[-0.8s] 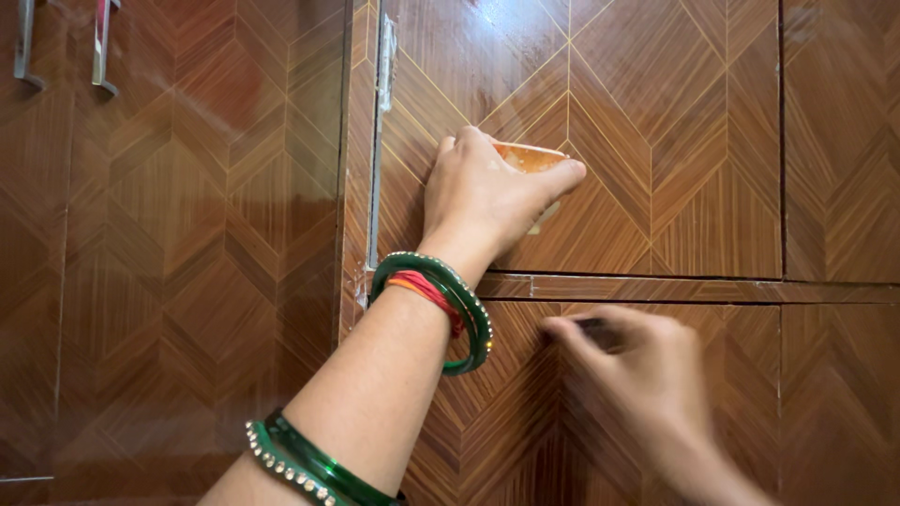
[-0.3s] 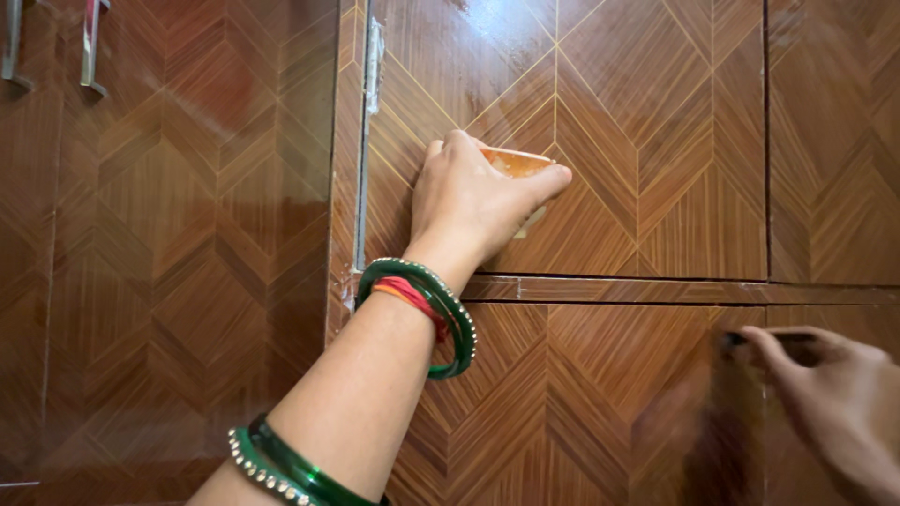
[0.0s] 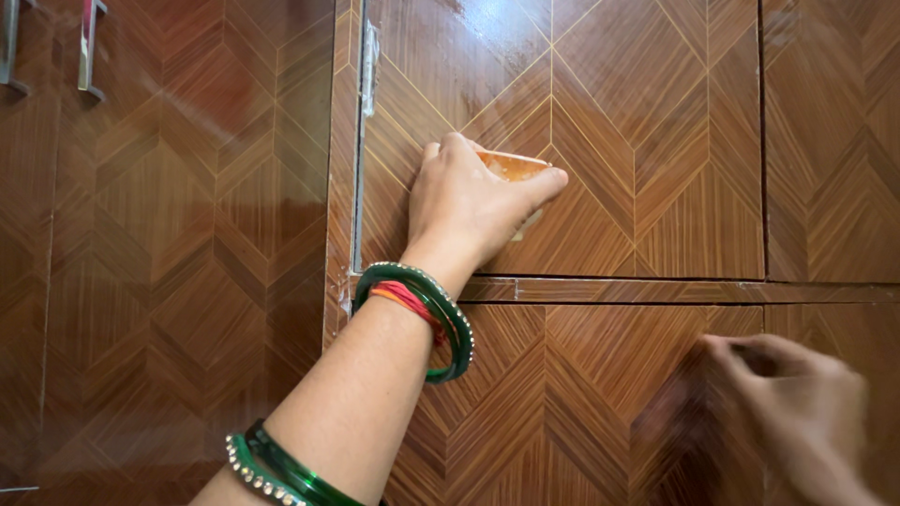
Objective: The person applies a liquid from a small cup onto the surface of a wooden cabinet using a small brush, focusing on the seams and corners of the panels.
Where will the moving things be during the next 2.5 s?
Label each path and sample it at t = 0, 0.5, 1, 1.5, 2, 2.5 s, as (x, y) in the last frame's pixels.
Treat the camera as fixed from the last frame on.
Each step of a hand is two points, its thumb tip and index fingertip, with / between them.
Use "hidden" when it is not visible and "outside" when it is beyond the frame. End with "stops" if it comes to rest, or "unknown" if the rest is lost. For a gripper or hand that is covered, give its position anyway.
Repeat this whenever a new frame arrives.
small orange paper cup: (512, 171) (516, 174) (559, 192) (557, 196) (554, 206) (552, 210)
small dark brush: (745, 351) (602, 367) (770, 395) (666, 393) (737, 403) (743, 269)
left hand: (558, 177)/(473, 158) (563, 183)/(476, 159) (602, 205)/(516, 186) stops
right hand: (717, 355)/(729, 353) (589, 361)/(598, 360) (743, 392)/(755, 386) (637, 385)/(641, 380) (709, 398)/(714, 391) (719, 267)/(728, 265)

